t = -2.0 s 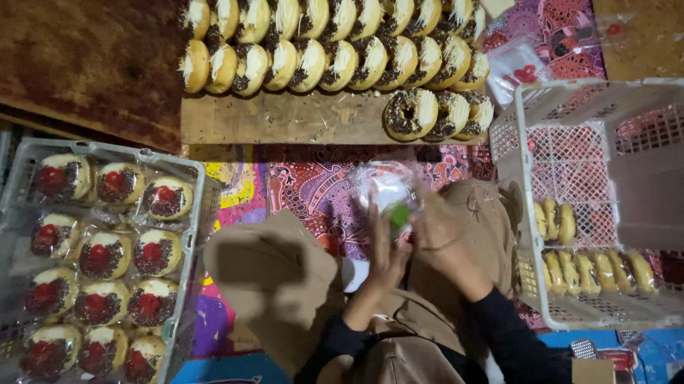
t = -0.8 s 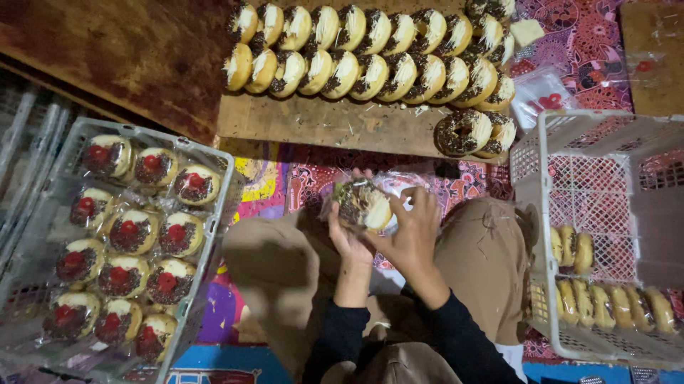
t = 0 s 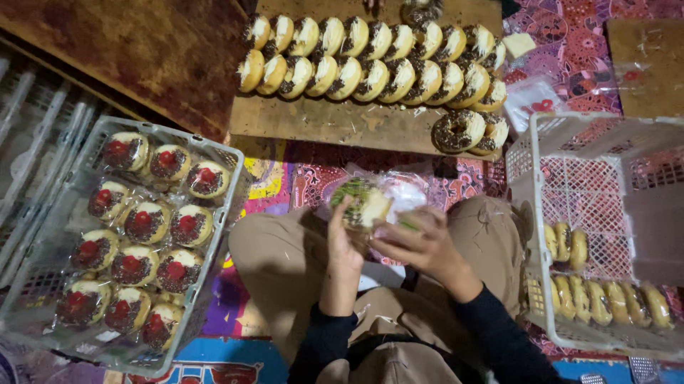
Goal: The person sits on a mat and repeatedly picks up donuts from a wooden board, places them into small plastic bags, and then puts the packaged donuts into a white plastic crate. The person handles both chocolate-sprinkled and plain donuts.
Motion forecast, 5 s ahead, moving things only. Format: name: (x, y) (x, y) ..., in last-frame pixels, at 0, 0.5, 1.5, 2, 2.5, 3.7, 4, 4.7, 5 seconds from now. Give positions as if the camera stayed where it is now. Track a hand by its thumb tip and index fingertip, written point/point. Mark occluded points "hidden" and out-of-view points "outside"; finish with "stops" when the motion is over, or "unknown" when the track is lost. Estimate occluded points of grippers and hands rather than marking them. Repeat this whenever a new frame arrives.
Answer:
chocolate and cheese donut: (360, 205) (392, 273) (360, 242) (345, 276) (300, 250) (343, 198) stops
chocolate and cheese donut: (458, 131) (458, 131) (458, 131) (458, 131) (458, 131) (458, 131) (458, 131) (434, 172) (390, 211)
clear plastic bag with green logo: (358, 202) (390, 270) (360, 242) (345, 276) (300, 250) (343, 198) stops
clear plastic bag with green logo: hidden hidden hidden hidden hidden (410, 211) (417, 203) (339, 191) (354, 201)
left hand: (346, 199)/(359, 188) (385, 251)/(391, 249) (367, 272)/(327, 244) (318, 240)/(322, 245) (281, 256)/(277, 257) (433, 230)/(439, 226) (423, 230)/(414, 192) (302, 185)/(325, 171) (318, 196)/(335, 170)
right hand: (382, 246)/(387, 243) (387, 241)/(389, 226) (354, 260)/(364, 229) (363, 234)/(357, 244) (325, 253)/(326, 264) (429, 249)/(421, 238) (416, 229)/(424, 191) (434, 194)/(454, 157) (394, 235)/(417, 200)

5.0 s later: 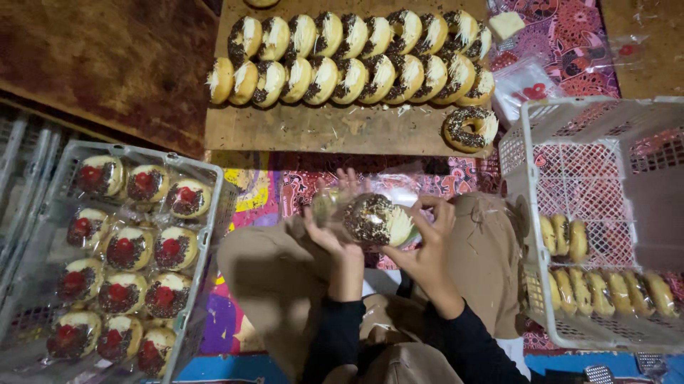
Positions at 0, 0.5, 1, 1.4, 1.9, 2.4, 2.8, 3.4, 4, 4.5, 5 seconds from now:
chocolate and cheese donut: (377, 221) (365, 219) (372, 205) (356, 218) (354, 214) (366, 224) (375, 233) (396, 235) (374, 226) (375, 256) (385, 247)
clear plastic bag with green logo: (340, 211) (336, 214) (331, 203) (306, 196) (293, 191) (296, 188) (304, 184) (305, 211) (292, 227) (275, 237) (303, 222)
left hand: (302, 209)/(319, 180) (317, 219)/(311, 171) (299, 211)/(294, 174) (305, 204)/(308, 165) (324, 226)/(325, 175) (350, 243)/(331, 185) (349, 256)/(363, 200) (295, 210)/(276, 173) (327, 242)/(319, 194) (336, 278)/(345, 219) (299, 235)/(252, 197)
right hand: (381, 247)/(403, 209) (376, 249)/(391, 207) (377, 241)/(398, 197) (355, 249)/(376, 205) (348, 246)/(378, 203) (363, 245)/(393, 212) (365, 252)/(399, 224) (382, 265)/(409, 226) (366, 254)/(392, 214) (374, 264)/(394, 242) (378, 266)/(396, 236)

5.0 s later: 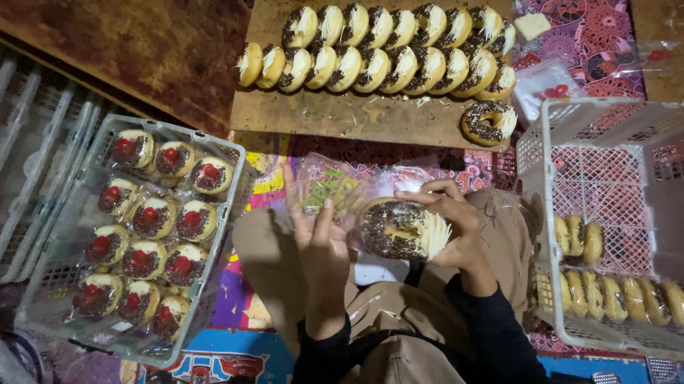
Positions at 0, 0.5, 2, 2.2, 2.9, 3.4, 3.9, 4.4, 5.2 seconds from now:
chocolate and cheese donut: (406, 229) (441, 219) (407, 271) (410, 276) (328, 209) (353, 259) (310, 217) hidden hidden
clear plastic bag with green logo: (332, 192) (334, 195) (406, 268) (409, 273) (325, 208) (353, 259) (310, 217) hidden hidden
clear plastic bag with green logo: hidden hidden hidden hidden hidden hidden hidden (403, 206) (433, 196)
left hand: (329, 203)/(287, 166) (330, 204)/(310, 172) (395, 243)/(402, 247) (393, 239)/(396, 247) (328, 214)/(329, 197) (329, 219)/(336, 222) (294, 233)/(290, 233) (329, 200)/(320, 202) (466, 239)/(464, 208)
right hand: (400, 242)/(419, 214) (430, 238)/(452, 207) (398, 229)/(400, 213) (398, 237)/(390, 220) (413, 200)/(417, 178) (370, 224)/(359, 237) (344, 226)/(346, 236) (406, 207)/(405, 195) (438, 222)/(437, 192)

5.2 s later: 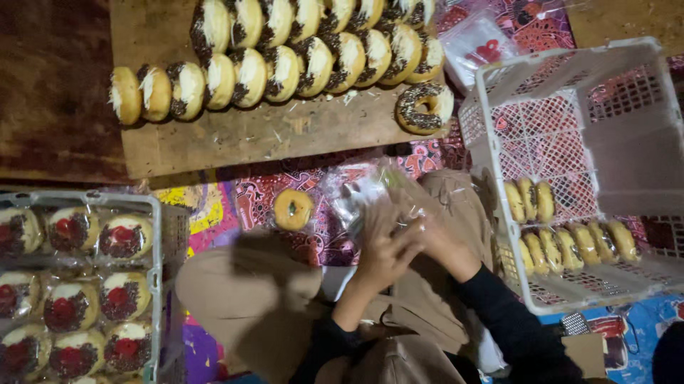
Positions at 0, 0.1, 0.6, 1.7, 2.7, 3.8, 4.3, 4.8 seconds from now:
chocolate and cheese donut: (424, 109) (424, 109) (424, 107) (356, 204) (331, 220) (318, 243) (300, 253) (272, 237)
clear plastic bag with green logo: (376, 199) (371, 203) (295, 195) (310, 210) (296, 220) (258, 246) (244, 248) (272, 224)
left hand: (418, 242)/(410, 210) (378, 232)/(358, 187) (267, 182)/(280, 175) (283, 215)/(282, 185) (269, 231)/(266, 197) (249, 243)/(255, 201) (248, 261)/(241, 205) (240, 247)/(271, 196)
right hand: (388, 223)/(381, 192) (372, 236)/(363, 191) (423, 136)/(448, 80) (363, 240)/(384, 189) (343, 250)/(355, 200) (336, 271)/(345, 217) (321, 275)/(332, 223) (305, 269)/(302, 219)

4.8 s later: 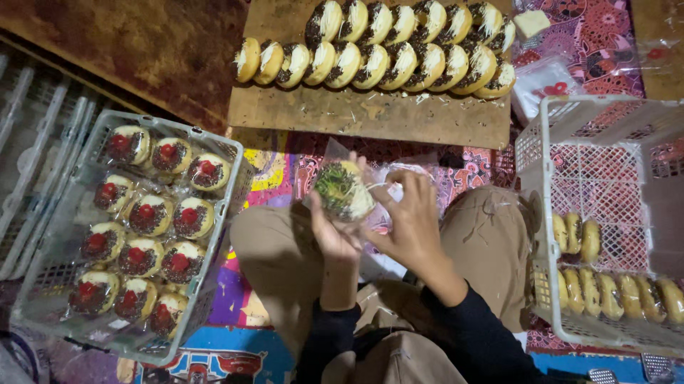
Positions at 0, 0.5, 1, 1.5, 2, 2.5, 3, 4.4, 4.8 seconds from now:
chocolate and cheese donut: (343, 191) (373, 192) (398, 283) (342, 244) (373, 238) (347, 280) (306, 220) (346, 202) (346, 202)
clear plastic bag with green logo: (340, 186) (371, 187) (398, 278) (342, 244) (373, 243) (347, 280) (306, 220) (346, 202) (346, 202)
clear plastic bag with green logo: hidden hidden hidden hidden hidden hidden hidden (405, 207) (346, 185)
left hand: (311, 197)/(343, 164) (354, 199)/(367, 190) (380, 250)/(371, 262) (322, 243)/(324, 241) (336, 247)/(335, 220) (308, 245)/(311, 239) (288, 246)/(285, 243) (425, 225)/(427, 226) (311, 208)/(333, 183)
right hand: (362, 227)/(371, 181) (383, 238)/(380, 235) (384, 244)/(378, 226) (458, 169)/(458, 157) (366, 235)/(370, 212) (365, 235)/(352, 245) (340, 234)/(341, 237) (432, 249)/(427, 237) (348, 239)/(341, 196)

